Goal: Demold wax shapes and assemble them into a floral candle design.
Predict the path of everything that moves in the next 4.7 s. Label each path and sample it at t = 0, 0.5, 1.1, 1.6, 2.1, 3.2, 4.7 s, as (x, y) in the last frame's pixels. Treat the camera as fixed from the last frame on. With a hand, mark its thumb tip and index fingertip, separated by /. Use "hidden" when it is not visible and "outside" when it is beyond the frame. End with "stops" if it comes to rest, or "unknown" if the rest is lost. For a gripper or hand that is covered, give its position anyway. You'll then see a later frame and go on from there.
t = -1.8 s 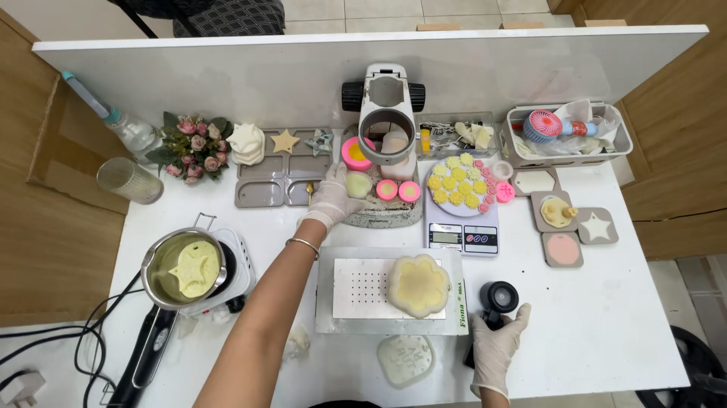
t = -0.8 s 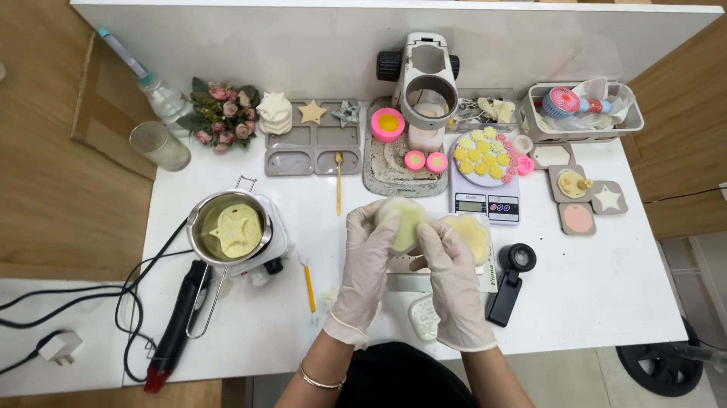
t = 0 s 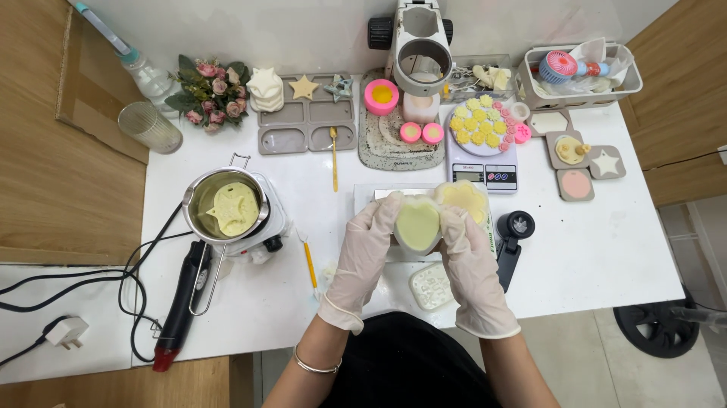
translucent silicone leaf mold: (417, 224) (408, 229) (421, 236) (415, 243) (412, 249) (432, 273) (442, 252)
green wax leaf: (417, 224) (408, 228) (422, 234) (414, 246) (411, 249) (431, 273) (440, 262)
left hand: (393, 200)/(410, 206) (386, 202)/(399, 208) (398, 210)/(417, 213) (409, 216)/(408, 210) (412, 217)/(413, 220) (431, 240)/(432, 238) (408, 229)/(430, 239)
right hand: (448, 218)/(428, 213) (433, 223)/(423, 212) (450, 217)/(424, 210) (427, 219)/(417, 222) (430, 225)/(414, 229) (444, 243)/(436, 253) (458, 241)/(443, 233)

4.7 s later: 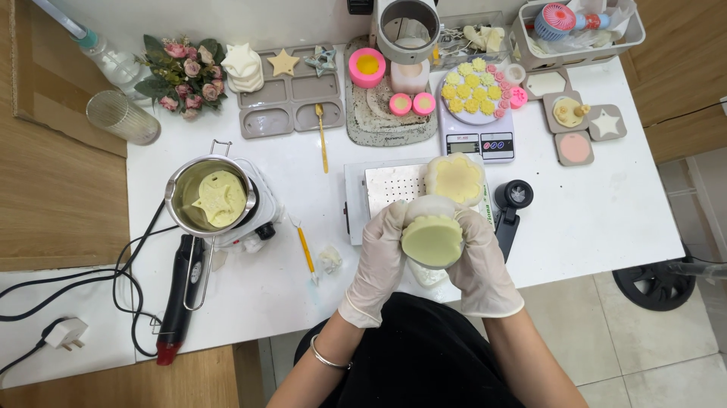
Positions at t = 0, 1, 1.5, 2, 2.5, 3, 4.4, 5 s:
translucent silicone leaf mold: (433, 230) (435, 223) (431, 225) (433, 221) (430, 223) (430, 224) (375, 264) (375, 264)
green wax leaf: (432, 240) (435, 205) (425, 209) (416, 213) (414, 220) (376, 198) (365, 197) (385, 195)
left hand: (396, 210)/(420, 218) (406, 226)/(420, 202) (411, 222)/(414, 185) (411, 230)/(448, 216) (405, 231)/(430, 216) (409, 222)/(378, 166) (330, 167)/(374, 164) (405, 213)/(383, 165)
right hand: (449, 218)/(433, 211) (468, 223)/(442, 205) (467, 224)/(438, 201) (449, 230)/(440, 203) (441, 230)/(429, 208) (442, 222)/(443, 200) (397, 268)/(396, 255) (401, 284)/(402, 268)

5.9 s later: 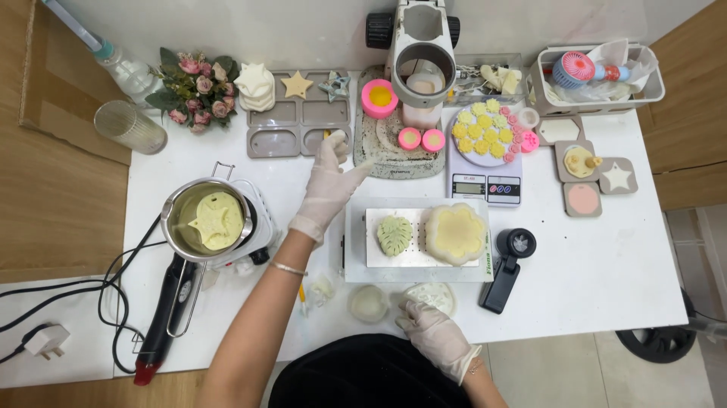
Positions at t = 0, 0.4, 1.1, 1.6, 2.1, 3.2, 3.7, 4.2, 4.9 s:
large round pink silicone mold: (379, 97) (377, 101) (400, 196) (412, 268) (414, 264) (414, 294) (423, 282) (430, 285) (416, 281)
deep yellow wax flower: (381, 95) (377, 100) (400, 196) (413, 271) (415, 267) (412, 295) (426, 286) (433, 289) (419, 284)
left hand: (373, 167)/(339, 135) (389, 131)/(360, 69) (428, 222)/(376, 161) (397, 262)/(399, 240) (390, 260)/(396, 241) (406, 272)/(412, 256) (406, 294)/(411, 270) (410, 297)/(423, 271) (401, 288)/(395, 264)
right hand: (402, 325)/(402, 317) (393, 323)/(397, 312) (458, 213)/(446, 194) (444, 267)/(426, 255) (452, 257)/(430, 251) (425, 277)/(409, 269) (455, 260)/(432, 251) (472, 258)/(439, 250) (427, 268)/(417, 257)

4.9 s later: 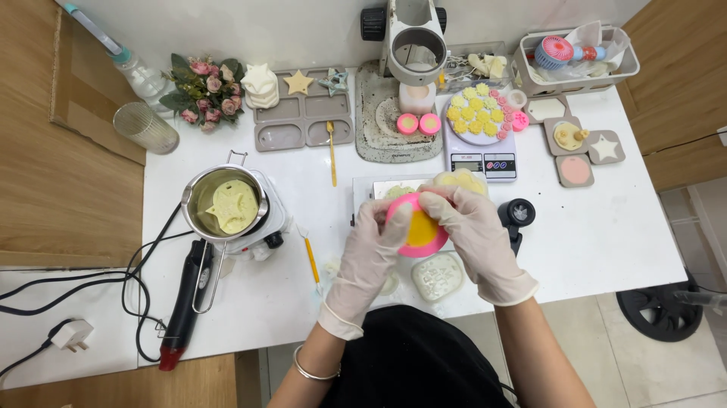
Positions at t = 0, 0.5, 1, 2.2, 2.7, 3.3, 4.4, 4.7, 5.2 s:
large round pink silicone mold: (417, 226) (423, 232) (431, 240) (397, 201) (410, 226) (427, 238) (423, 246) (425, 246) (433, 245)
deep yellow wax flower: (419, 228) (423, 235) (430, 246) (395, 203) (412, 229) (427, 242) (421, 251) (425, 252) (433, 250)
left hand: (403, 219)/(396, 208) (406, 198)/(410, 204) (409, 205)/(406, 228) (360, 194)/(374, 184) (406, 201)/(404, 208) (405, 208)/(422, 210) (392, 216)/(400, 236) (404, 236)/(396, 208) (420, 233)/(409, 203)
right hand: (424, 203)/(415, 201) (441, 198)/(425, 198) (462, 198)/(434, 205) (434, 211)/(414, 197) (437, 213)/(424, 195) (460, 206)/(437, 216) (460, 206)/(435, 215) (460, 205)/(439, 214) (463, 208)/(444, 204)

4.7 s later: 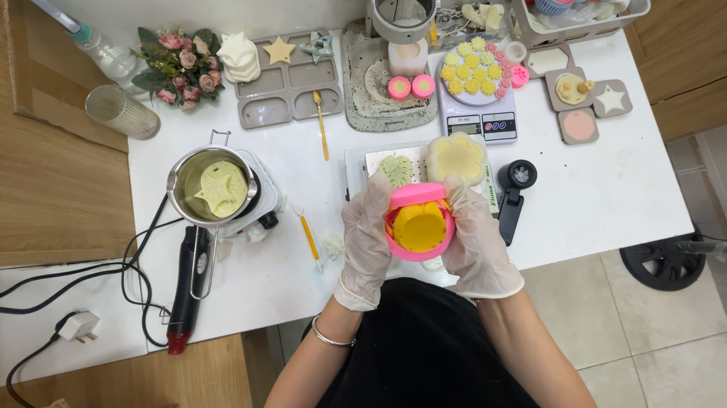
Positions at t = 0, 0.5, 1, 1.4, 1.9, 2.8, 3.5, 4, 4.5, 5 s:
large round pink silicone mold: (419, 222) (428, 220) (428, 216) (418, 204) (408, 182) (428, 205) (428, 217) (432, 214) stops
deep yellow wax flower: (419, 228) (428, 226) (421, 218) (413, 207) (406, 186) (427, 208) (426, 224) (424, 215) (421, 216) (436, 215)
left hand: (397, 213)/(386, 184) (413, 208)/(400, 178) (388, 181)/(406, 209) (380, 187)/(395, 183) (367, 180)/(386, 183) (399, 176)/(412, 170) (391, 173)/(415, 190) (400, 187)/(407, 211) (406, 183)/(414, 184) (427, 193)/(420, 180)
right hand: (456, 176)/(433, 186) (458, 179)/(438, 176) (453, 205)/(446, 183) (453, 169)/(431, 158) (430, 201)/(415, 178) (454, 189)/(438, 176) (453, 212)/(440, 186) (455, 211)/(445, 190) (450, 206)/(442, 182) (466, 190)/(445, 183)

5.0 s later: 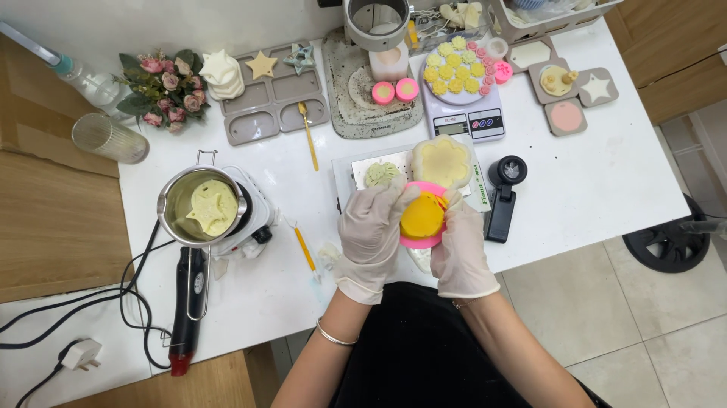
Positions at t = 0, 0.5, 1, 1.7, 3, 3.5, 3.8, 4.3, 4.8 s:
large round pink silicone mold: (423, 214) (436, 205) (428, 216) (429, 215) (435, 219) (425, 236) (413, 213) (404, 209) (411, 210)
deep yellow wax flower: (421, 215) (435, 209) (425, 221) (423, 222) (429, 224) (421, 235) (413, 212) (420, 217) (427, 218)
left hand: (409, 195)/(401, 182) (464, 242)/(406, 177) (445, 238)/(407, 210) (420, 233)/(402, 189) (419, 232)/(414, 200) (405, 216)/(401, 206) (385, 198)/(389, 196) (393, 207)/(394, 196) (403, 208)/(402, 192)
right hand: (452, 188)/(431, 182) (472, 185)/(449, 184) (451, 196)/(433, 197) (441, 209)/(416, 194) (434, 240)/(422, 208) (446, 231)/(426, 212) (425, 229)/(460, 182) (398, 241)/(428, 185) (410, 228)/(431, 187)

